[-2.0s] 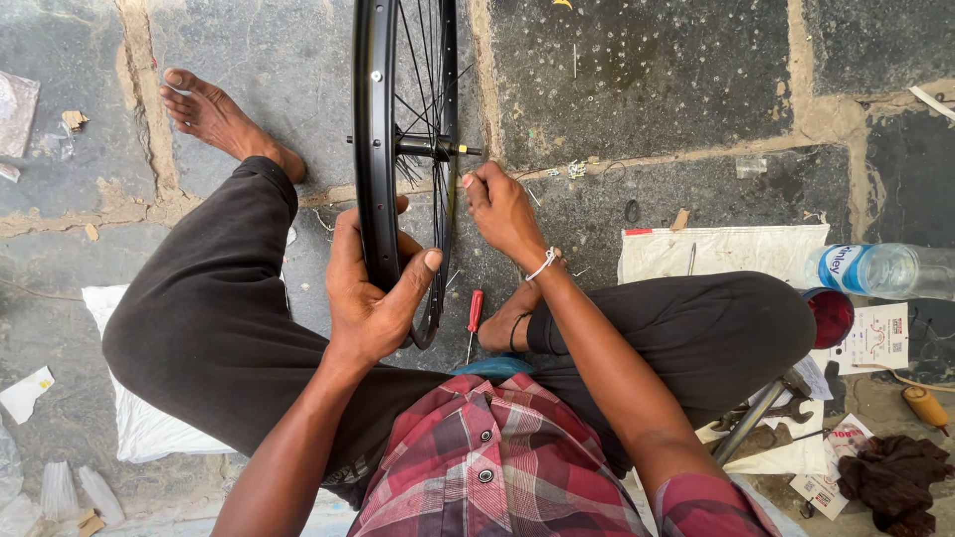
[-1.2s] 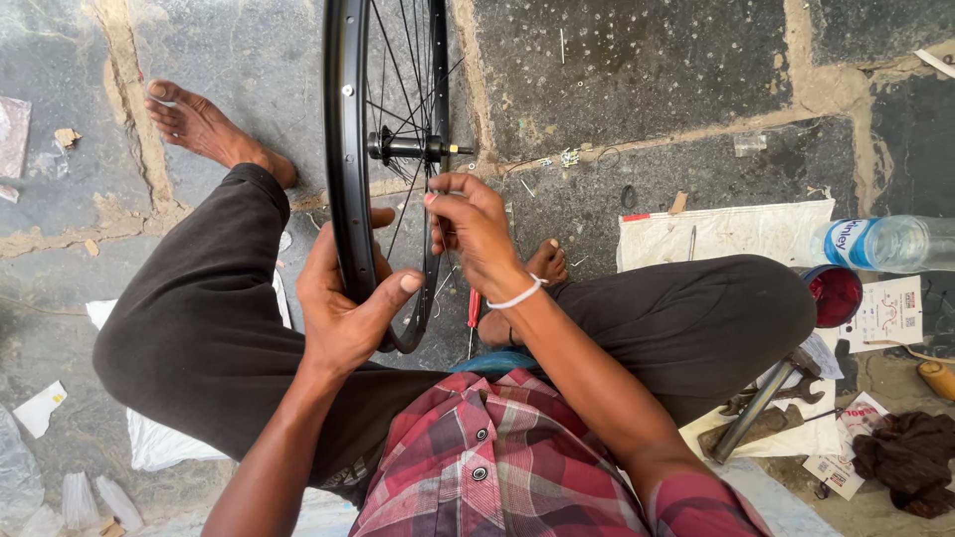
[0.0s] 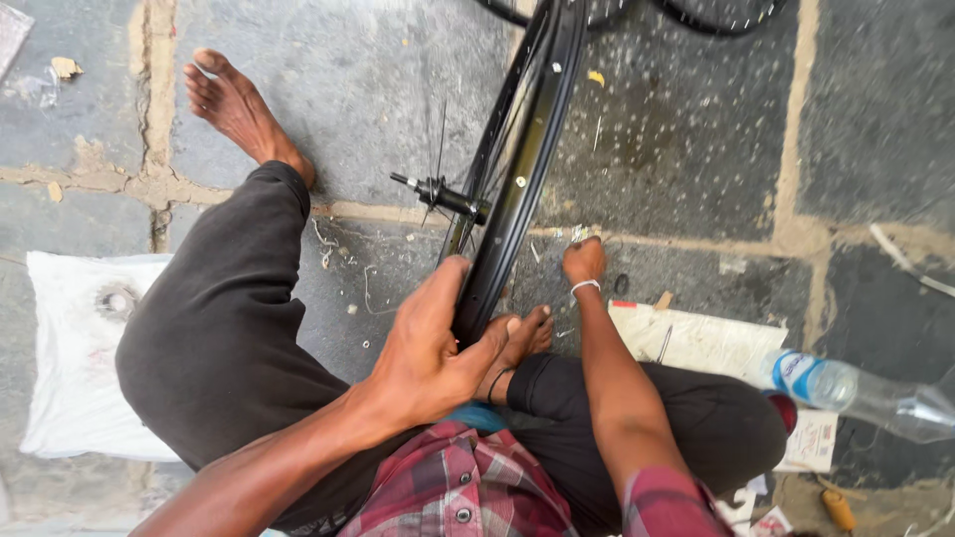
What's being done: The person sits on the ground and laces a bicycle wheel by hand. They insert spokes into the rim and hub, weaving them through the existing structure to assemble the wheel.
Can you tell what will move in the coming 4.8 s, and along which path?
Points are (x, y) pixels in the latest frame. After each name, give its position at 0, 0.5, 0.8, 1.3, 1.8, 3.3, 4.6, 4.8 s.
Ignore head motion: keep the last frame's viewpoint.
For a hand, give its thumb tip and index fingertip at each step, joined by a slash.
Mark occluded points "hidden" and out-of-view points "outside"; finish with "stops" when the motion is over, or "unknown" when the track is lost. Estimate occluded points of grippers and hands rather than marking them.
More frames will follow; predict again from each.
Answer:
black bicycle wheel: (500, 172) (458, 224) (459, 226) (496, 242) (496, 252) (451, 211) (432, 235) (443, 231)
left hand: (510, 322)/(480, 282) (519, 324)/(485, 296) (517, 327)/(492, 294) (505, 310)/(500, 283) (441, 319)/(433, 289) (495, 183)/(475, 231) (332, 349)/(337, 362) (340, 345)/(342, 357)
right hand: (573, 235)/(578, 239) (501, 312)/(501, 267) (498, 307)/(494, 274) (491, 324)/(484, 290) (439, 279)/(424, 291) (431, 284)/(432, 277) (477, 213)/(480, 204) (483, 208)/(481, 208)

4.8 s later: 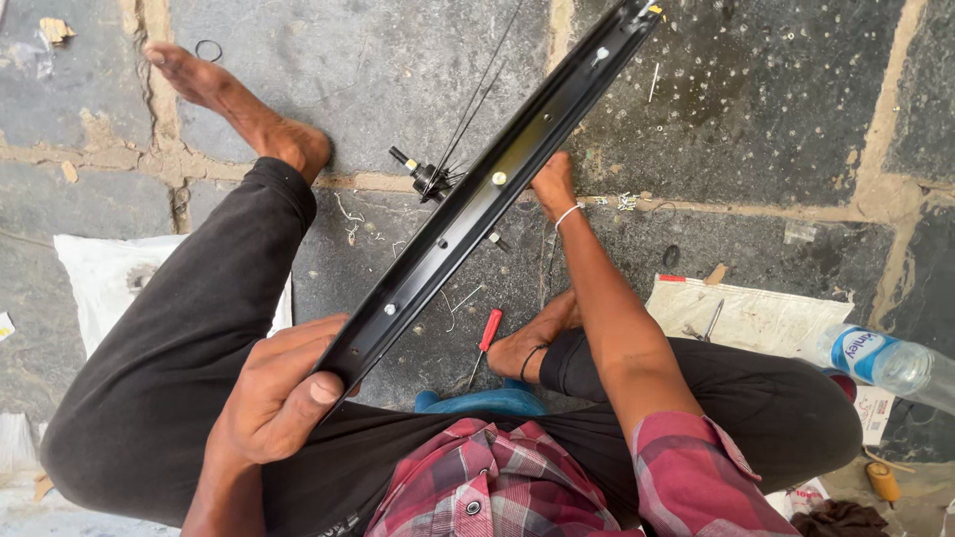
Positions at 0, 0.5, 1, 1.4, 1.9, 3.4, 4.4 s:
black bicycle wheel: (470, 201) (457, 218) (484, 271) (496, 272) (493, 267) (500, 261) (471, 241)
left hand: (329, 386)/(343, 379) (348, 367)/(369, 368) (348, 414)/(347, 370) (330, 414)/(353, 391) (332, 412)/(342, 400) (338, 421)/(360, 403) (375, 414)/(319, 312)
right hand: (521, 160)/(520, 161) (648, 141)/(623, 146) (399, 293)/(406, 318) (394, 304)/(402, 325) (396, 312)/(400, 328) (407, 312)/(412, 332) (416, 302)/(406, 299)

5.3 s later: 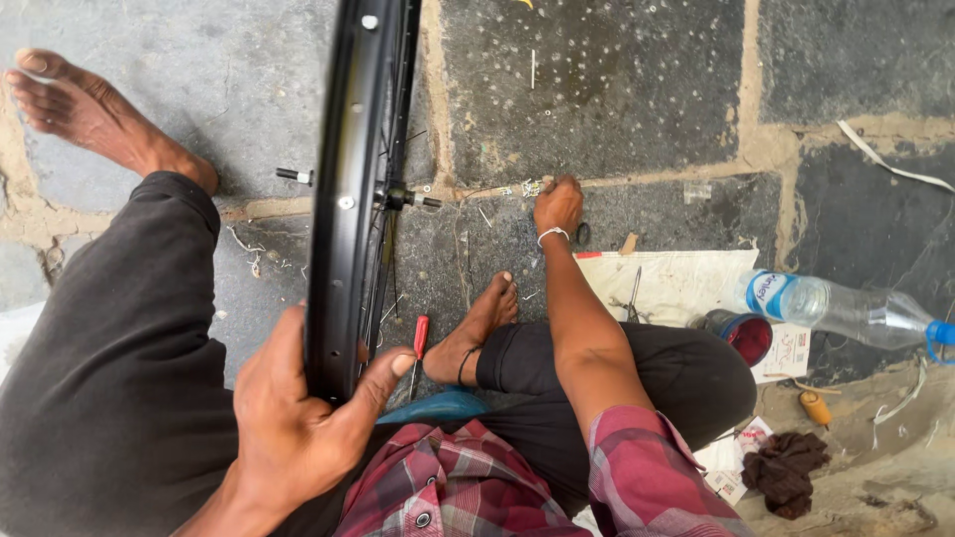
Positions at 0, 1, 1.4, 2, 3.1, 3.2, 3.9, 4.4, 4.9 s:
black bicycle wheel: (363, 186) (301, 296) (322, 282) (373, 224) (330, 227) (339, 241) (339, 288) (345, 289) (352, 285)
left hand: (405, 353)/(344, 342) (405, 358)/(365, 329) (306, 406)/(314, 381) (217, 439)/(260, 399) (221, 426)/(252, 409) (220, 416)/(254, 402) (186, 419)/(202, 367) (184, 459)/(184, 439) (190, 460)/(189, 440)
right hand: (551, 182)/(559, 179) (355, 383)/(312, 345) (581, 107)/(582, 111) (434, 176)/(431, 169) (505, 39)/(501, 8) (522, 8)/outside (265, 336)/(281, 337) (250, 355)/(270, 355) (253, 357)/(270, 355)

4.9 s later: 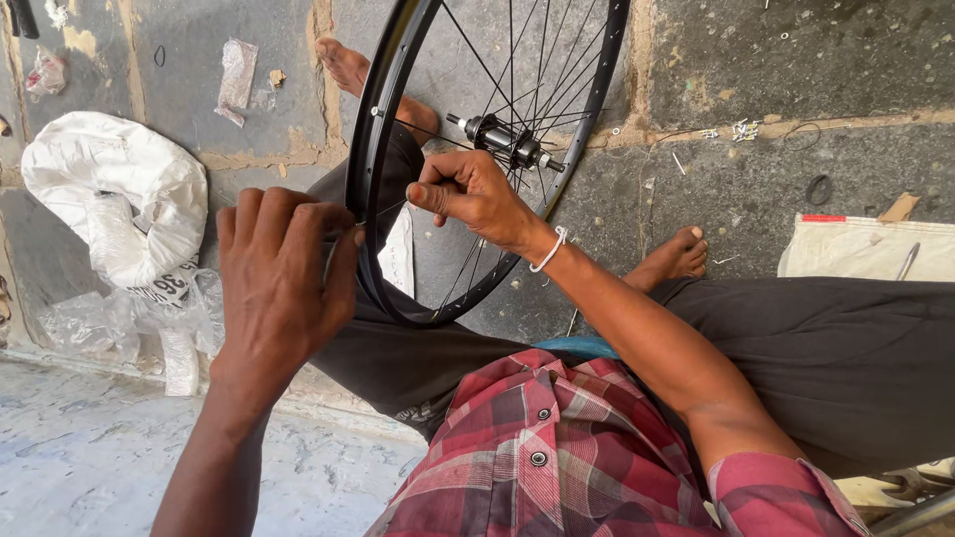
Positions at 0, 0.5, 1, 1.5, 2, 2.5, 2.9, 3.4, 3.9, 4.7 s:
black bicycle wheel: (489, 142) (491, 142) (495, 145) (490, 145) (489, 143) (492, 143) (468, 116) (504, 71) (529, 97) (523, 87)
left hand: (353, 236)/(350, 212) (344, 238)/(345, 218) (348, 243)/(347, 221) (343, 244)/(343, 227) (343, 246)/(341, 232) (348, 241)/(347, 219) (438, 222)/(382, 159) (466, 160)/(418, 100) (484, 195)/(442, 155) (505, 216)/(474, 144)
right hand: (411, 194)/(430, 209) (410, 196)/(433, 213) (411, 201)/(430, 216) (409, 203)/(432, 218) (407, 200)/(433, 218) (408, 195)/(423, 207) (506, 198)/(521, 176) (587, 83)/(588, 72) (595, 40)/(596, 47) (533, 211)/(509, 191)

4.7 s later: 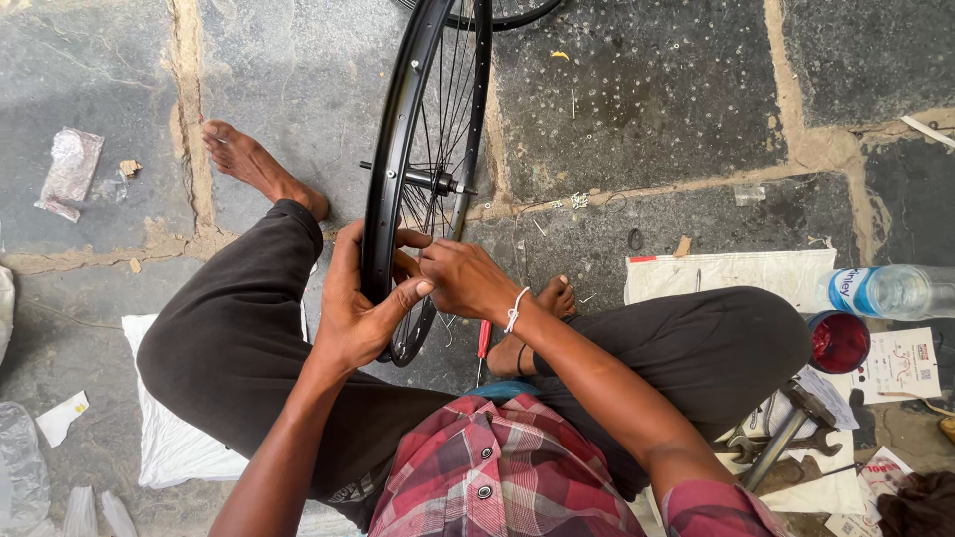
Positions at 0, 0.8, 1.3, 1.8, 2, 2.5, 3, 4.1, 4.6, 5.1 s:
black bicycle wheel: (422, 179) (421, 168) (399, 113) (394, 115) (394, 123) (370, 156) (390, 160) (432, 183) (429, 187) (410, 198)
left hand: (429, 281)/(394, 224) (435, 218)/(396, 217) (442, 215)/(398, 220) (436, 208)/(410, 209) (456, 207)/(422, 208) (462, 210)/(432, 203) (445, 202)/(430, 214) (332, 275)/(330, 235) (328, 280)/(325, 243) (416, 351)/(380, 290)
right hand: (433, 281)/(410, 265) (548, 161)/(552, 152) (597, 200)/(605, 196) (601, 188)/(609, 189) (577, 115)/(572, 117) (416, 196)/(387, 152) (449, 159)/(450, 130) (366, 286)/(344, 258) (353, 313)/(339, 275) (655, 113)/(650, 115)

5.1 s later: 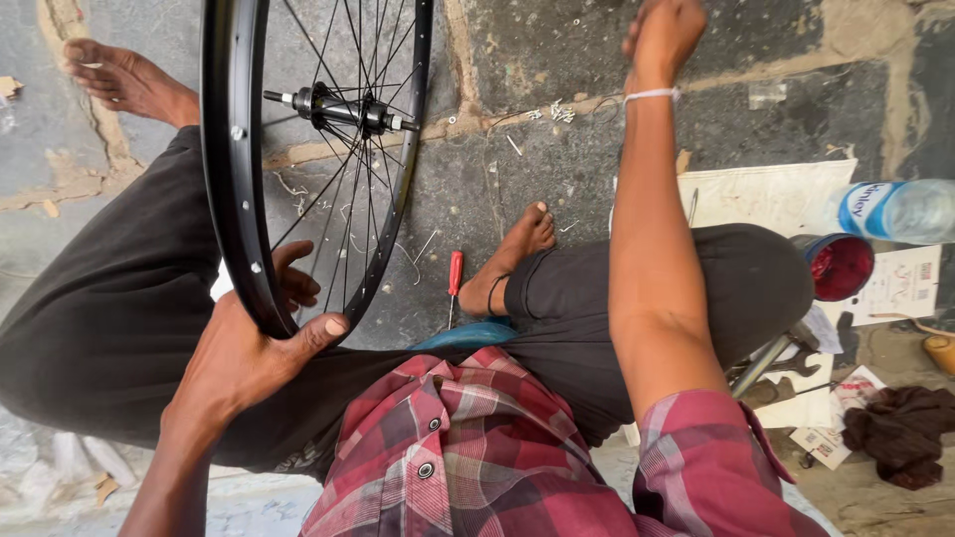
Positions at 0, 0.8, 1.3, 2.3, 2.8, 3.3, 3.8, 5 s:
black bicycle wheel: (325, 122) outside (331, 18) (291, 64) (326, 67) (356, 91) (359, 106) (341, 107)
left hand: (348, 320)/(303, 244) (430, 172)/(389, 153) (418, 145)/(372, 112) (437, 122)/(386, 102) (369, 104)/(370, 95) (255, 219)/(255, 165) (240, 239)/(236, 177) (337, 63)/outside
right hand: outside (589, 108)/(602, 109) (586, 104)/(596, 99) (379, 102)/(346, 15) (439, 55)/(430, 45) (310, 228)/(272, 165) (290, 246)/(248, 216) (387, 183)/(380, 127)

